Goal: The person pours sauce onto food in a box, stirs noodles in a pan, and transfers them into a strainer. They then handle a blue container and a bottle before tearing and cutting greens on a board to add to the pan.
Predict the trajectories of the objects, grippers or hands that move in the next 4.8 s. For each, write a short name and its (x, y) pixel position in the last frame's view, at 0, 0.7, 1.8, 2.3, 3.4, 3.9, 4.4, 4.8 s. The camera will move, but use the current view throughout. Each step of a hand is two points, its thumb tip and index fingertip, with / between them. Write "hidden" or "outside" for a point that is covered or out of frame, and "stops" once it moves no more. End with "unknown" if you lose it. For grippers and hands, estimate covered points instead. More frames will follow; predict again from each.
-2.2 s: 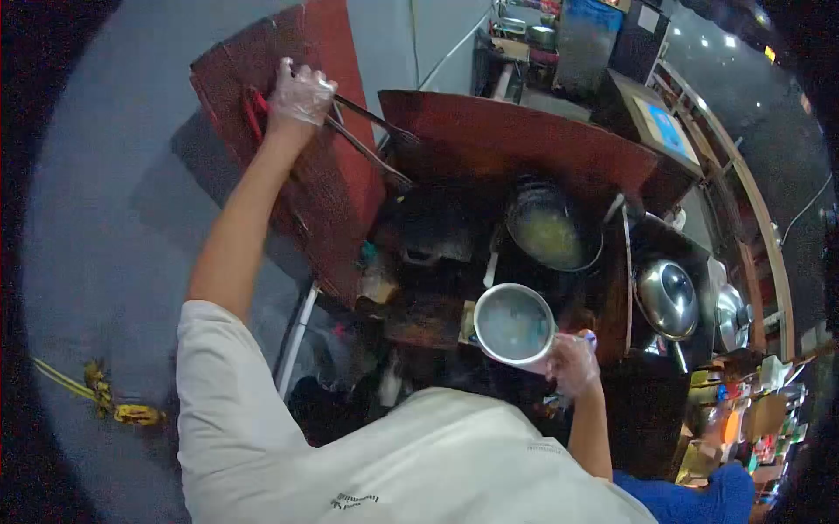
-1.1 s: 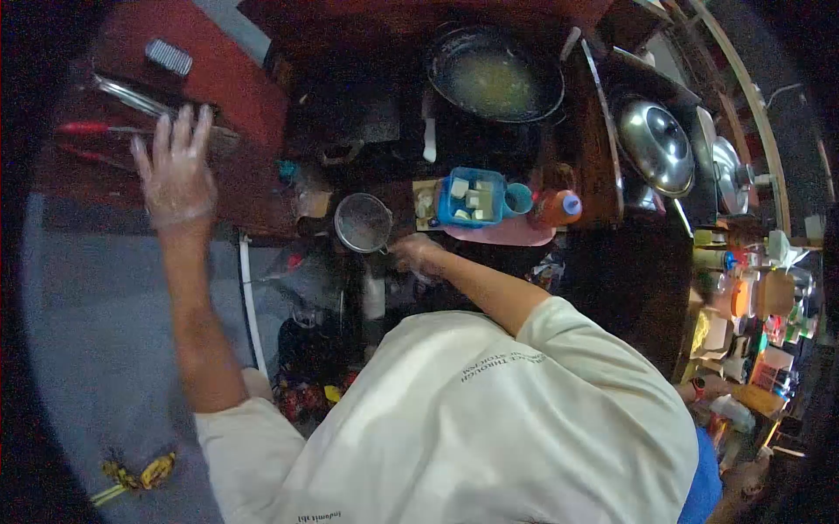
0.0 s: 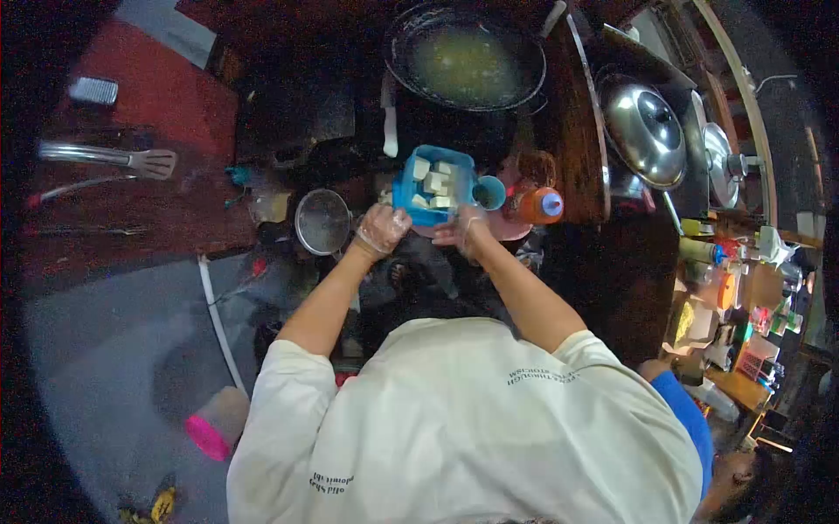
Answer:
blue plastic container: (435, 186) (453, 201) (441, 203) (441, 203) (282, 282) (195, 294) (193, 300) (192, 301)
blue square lid: (400, 194) (421, 201) (441, 197) (441, 197) (272, 283) (178, 300) (176, 307) (182, 316)
left hand: (400, 226)/(403, 222) (397, 227)/(393, 219) (413, 204)/(407, 192) (407, 208)/(403, 182) (274, 321)/(270, 317) (189, 333)/(191, 333) (187, 339)/(191, 338) (361, 260)/(357, 257)
right hand: (457, 203)/(446, 214) (453, 227)/(446, 229) (465, 235)/(457, 213) (462, 225)/(464, 216) (296, 281)/(308, 268) (181, 286)/(204, 272) (191, 300)/(216, 292) (399, 293)/(410, 294)

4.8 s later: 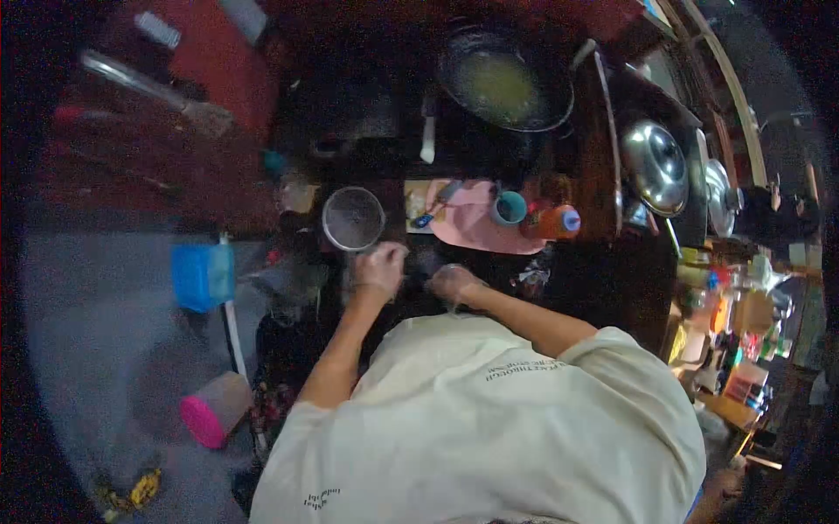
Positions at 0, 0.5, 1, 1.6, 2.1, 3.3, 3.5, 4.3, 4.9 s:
round metal strainer: (353, 219) (353, 219) (353, 219) hidden hidden (367, 241) (390, 263) (508, 262) (353, 309)
left hand: (400, 249)/(394, 246) (483, 203)/(489, 187) (481, 175)/(484, 182) (471, 151)/(475, 166) (481, 154)/(487, 170) (353, 260)/(348, 265) (385, 284)/(387, 286) (505, 238)/(509, 228) (340, 322)/(336, 320)
right hand: (424, 289)/(432, 292) (485, 213)/(498, 211) (499, 253)/(516, 228) (505, 254)/(518, 229) (495, 254)/(511, 232) (473, 281)/(481, 275) (411, 283)/(410, 279) (553, 277)/(553, 264) (454, 271)/(453, 271)

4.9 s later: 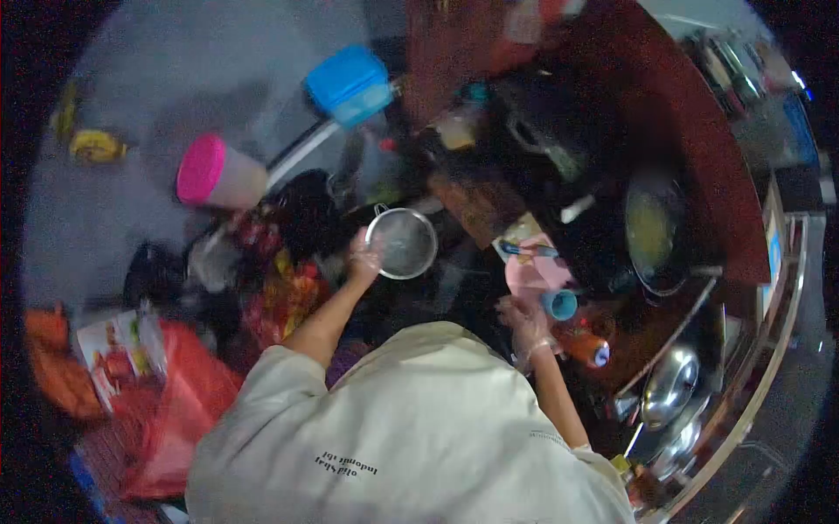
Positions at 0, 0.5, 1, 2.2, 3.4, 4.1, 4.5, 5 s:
round metal strainer: (401, 244) (311, 226) (313, 225) (317, 212) stops
small light blue cup: (560, 304) (560, 304) (560, 304) (560, 304) (560, 304) (560, 304) (566, 307) (540, 257)
bunch of leafy greens: hidden hidden hidden (383, 206) (376, 198) (497, 296) (523, 382) (543, 380)
clear plastic bag: (367, 181) (367, 181) (367, 181) (374, 187) (366, 185) (412, 172) stops
left hand: (381, 240)/(377, 235) (295, 235)/(292, 232) (301, 237)/(289, 232) (381, 220)/(378, 215) (366, 234)/(366, 233) (434, 247)/(436, 233) (561, 329)/(587, 286) (551, 276)/(558, 243)
right hand: (508, 304)/(504, 303) (386, 273)/(390, 258) (394, 232)/(401, 223) (385, 247)/(388, 237) (387, 209)/(389, 206) (494, 307)/(492, 299) (520, 387)/(515, 387) (539, 385)/(535, 385)

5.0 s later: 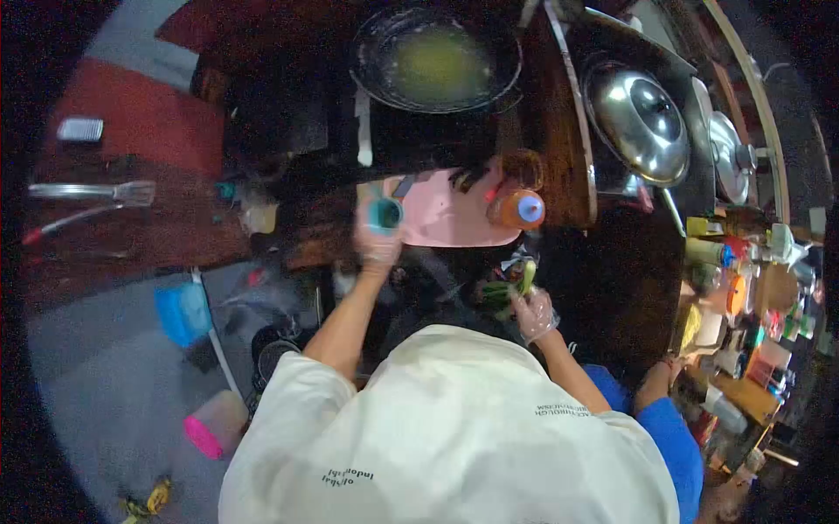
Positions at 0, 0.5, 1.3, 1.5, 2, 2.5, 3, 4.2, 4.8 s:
small light blue cup: (384, 215) (291, 224) (296, 229) stops
bunch of leafy greens: (511, 284) (474, 277) (428, 254) (419, 226) (443, 253) (533, 184) (477, 145) (503, 168) (463, 204)
left hand: (405, 217)/(371, 195) (309, 216)/(268, 217) (424, 243)/(421, 223) (408, 207)/(409, 185) (358, 173)/(382, 126) outside (525, 5)/outside (557, 113)/(509, 74) (480, 118)/(452, 47)
right hand: (511, 294)/(513, 294) (474, 283)/(476, 280) (423, 263)/(422, 263) (422, 251)/(420, 236) (479, 160)/(388, 211) (598, 104)/(524, 168) (554, 69)/(564, 36) (608, 134)/(541, 111) (609, 171)/(610, 133)

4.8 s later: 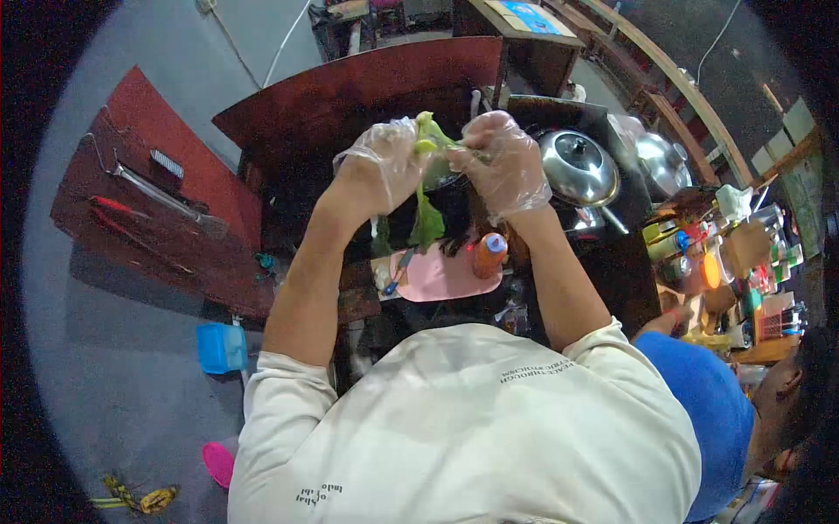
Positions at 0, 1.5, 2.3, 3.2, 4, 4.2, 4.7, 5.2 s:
bunch of leafy greens: (425, 177) (453, 304) (420, 267) (419, 265) (430, 263) (432, 264) stops
blue-handled knife: (399, 271) (399, 271) (390, 273) (406, 278) (420, 275) (418, 271) (427, 284) (436, 284)
left hand: (425, 149)/(415, 131) (440, 288)/(441, 279) (391, 289)/(389, 281) (410, 300)/(407, 278) (420, 298)/(416, 279) (418, 298)/(411, 280) (424, 303)/(422, 284) (438, 300)/(439, 280)
right hand: (460, 147)/(462, 141) (437, 294)/(437, 300) (433, 280)/(429, 267) (433, 267)/(429, 265) (441, 270)/(436, 267) (443, 268)/(439, 263) (445, 275)/(444, 265) (457, 292)/(456, 288)

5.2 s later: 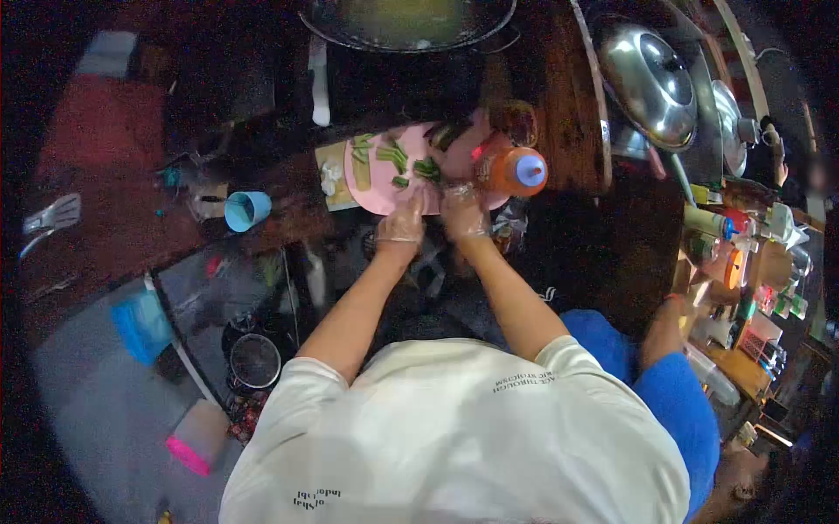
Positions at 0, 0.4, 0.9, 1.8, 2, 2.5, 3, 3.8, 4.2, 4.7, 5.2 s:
blue-handled knife: (416, 193) (410, 189) (414, 192) (414, 194) (418, 203) (419, 201) (421, 200) (357, 166) (367, 164) (348, 162) (339, 178)
left hand: (417, 216)/(421, 187) (399, 223)/(402, 199) (406, 219)/(406, 200) (404, 229)/(406, 199) (410, 237)/(418, 208) (409, 230)/(410, 205) (417, 224)/(414, 203) (362, 199)/(360, 179) (360, 203)/(356, 184) (339, 190)/(339, 174) (415, 163)/(398, 133)
right hand: (445, 204)/(445, 195) (438, 194)/(444, 178) (446, 203)/(449, 194) (442, 203)/(452, 186) (451, 206)/(455, 194) (448, 201)/(452, 192) (448, 204)/(452, 196) (450, 199)/(459, 181) (425, 187)/(449, 149) (432, 189)/(452, 148) (447, 192)/(446, 156)

